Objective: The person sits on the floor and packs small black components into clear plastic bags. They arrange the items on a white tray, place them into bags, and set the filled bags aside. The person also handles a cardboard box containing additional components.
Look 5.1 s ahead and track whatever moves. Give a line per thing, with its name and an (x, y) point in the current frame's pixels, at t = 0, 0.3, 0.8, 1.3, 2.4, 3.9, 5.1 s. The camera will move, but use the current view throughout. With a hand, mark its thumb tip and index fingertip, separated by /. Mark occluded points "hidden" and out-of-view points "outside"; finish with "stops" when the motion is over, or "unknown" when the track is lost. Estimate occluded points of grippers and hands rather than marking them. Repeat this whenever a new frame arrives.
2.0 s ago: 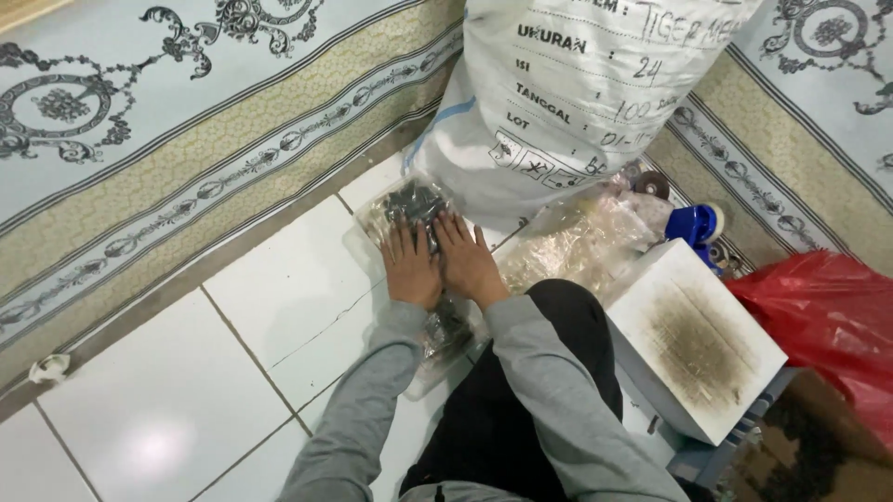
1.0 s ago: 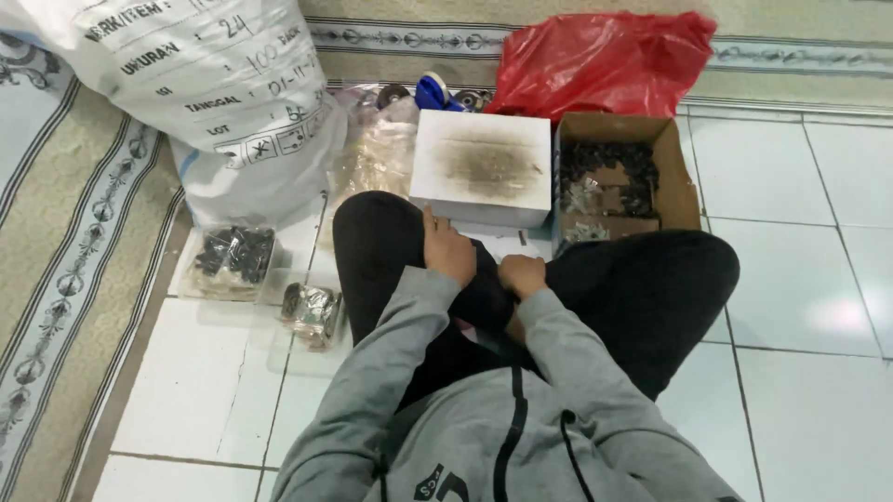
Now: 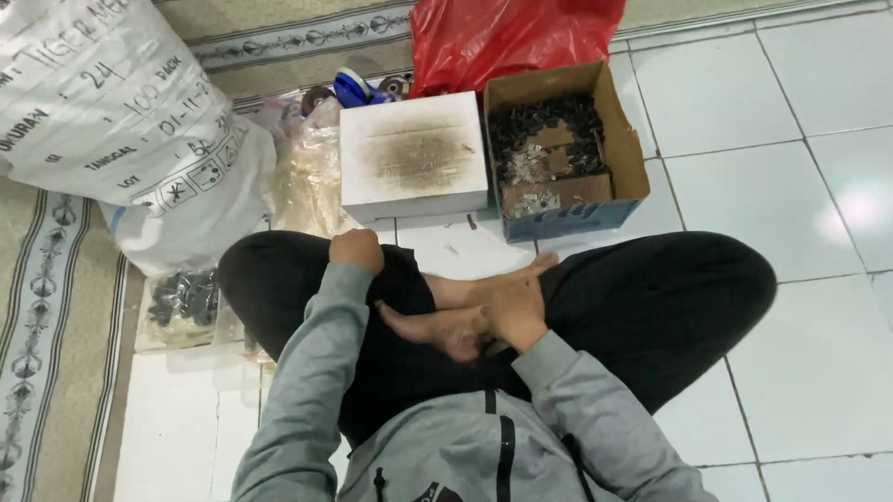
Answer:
small black clip: hidden hidden hidden hidden hidden (442, 208) (466, 131)
left hand: (373, 248)/(368, 257) (413, 254)/(390, 256) (488, 212)/(492, 210) (528, 141)/(528, 143) (552, 144)/(548, 145) (403, 196)/(406, 188) (411, 213)/(413, 199)
right hand: (484, 305)/(500, 302) (446, 310)/(456, 311) (514, 190)/(519, 189) (554, 128)/(548, 124) (560, 148)/(563, 159) (414, 188)/(413, 194) (442, 121)/(442, 118)

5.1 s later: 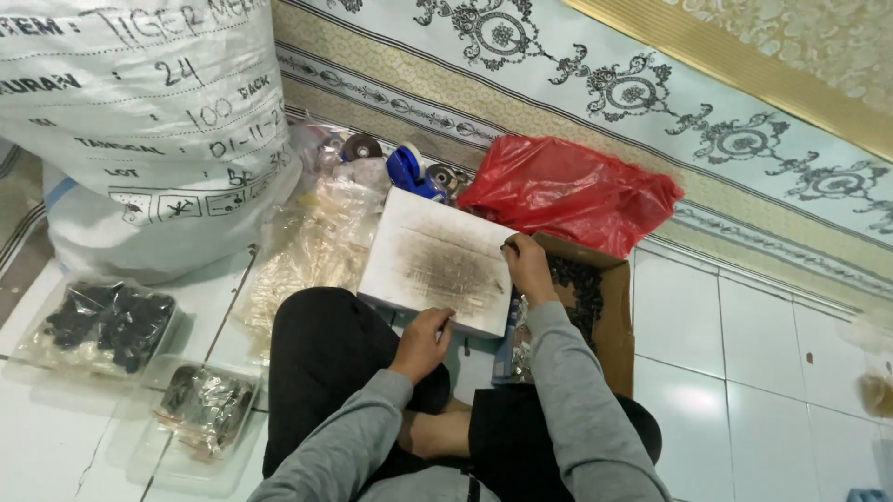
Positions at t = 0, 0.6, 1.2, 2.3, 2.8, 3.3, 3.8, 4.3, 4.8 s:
small black clip: hidden hidden hidden hidden hidden hidden (496, 346) (488, 358) (480, 335)
left hand: (448, 325)/(455, 311) (450, 323)/(457, 315) (564, 345)/(568, 339) (594, 320)/(591, 318) (586, 316)/(579, 316) (573, 319)/(571, 313) (505, 353)/(505, 341) (485, 376)/(489, 364) (470, 347)/(473, 336)
right hand: (505, 248)/(505, 243) (502, 253)/(504, 237) (595, 336)/(597, 330) (592, 323)/(584, 329) (583, 313)/(581, 327) (611, 313)/(601, 314) (521, 355)/(515, 353) (498, 374)/(495, 374) (475, 354)/(477, 346)

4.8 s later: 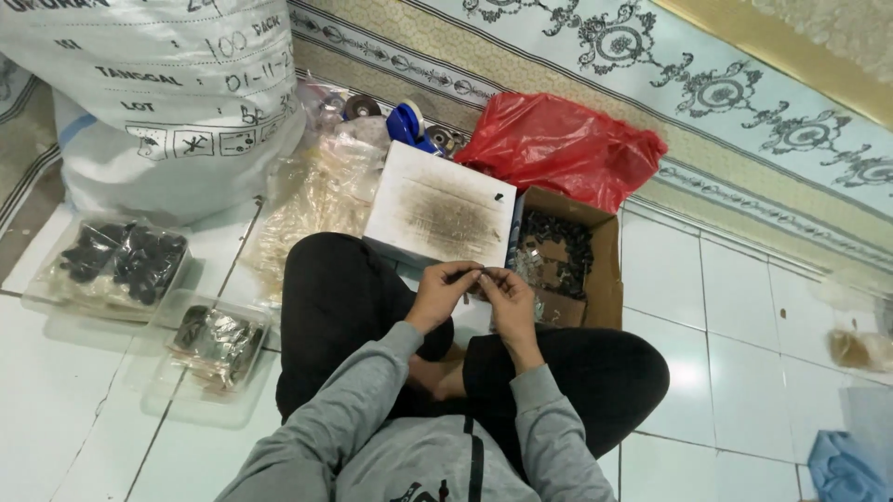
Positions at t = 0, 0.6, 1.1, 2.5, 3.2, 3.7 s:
small black clip: (483, 272) (492, 196) (487, 208) (473, 198) stops
left hand: (476, 273)/(479, 265) (470, 208)/(473, 190) (476, 211)/(477, 193) (565, 239)/(567, 238) (563, 249)/(555, 251) (551, 234)/(558, 236)
right hand: (481, 276)/(483, 271) (487, 196)/(487, 190) (487, 201)/(489, 196) (581, 249)/(580, 238) (561, 247)/(558, 257) (556, 252)/(553, 256)

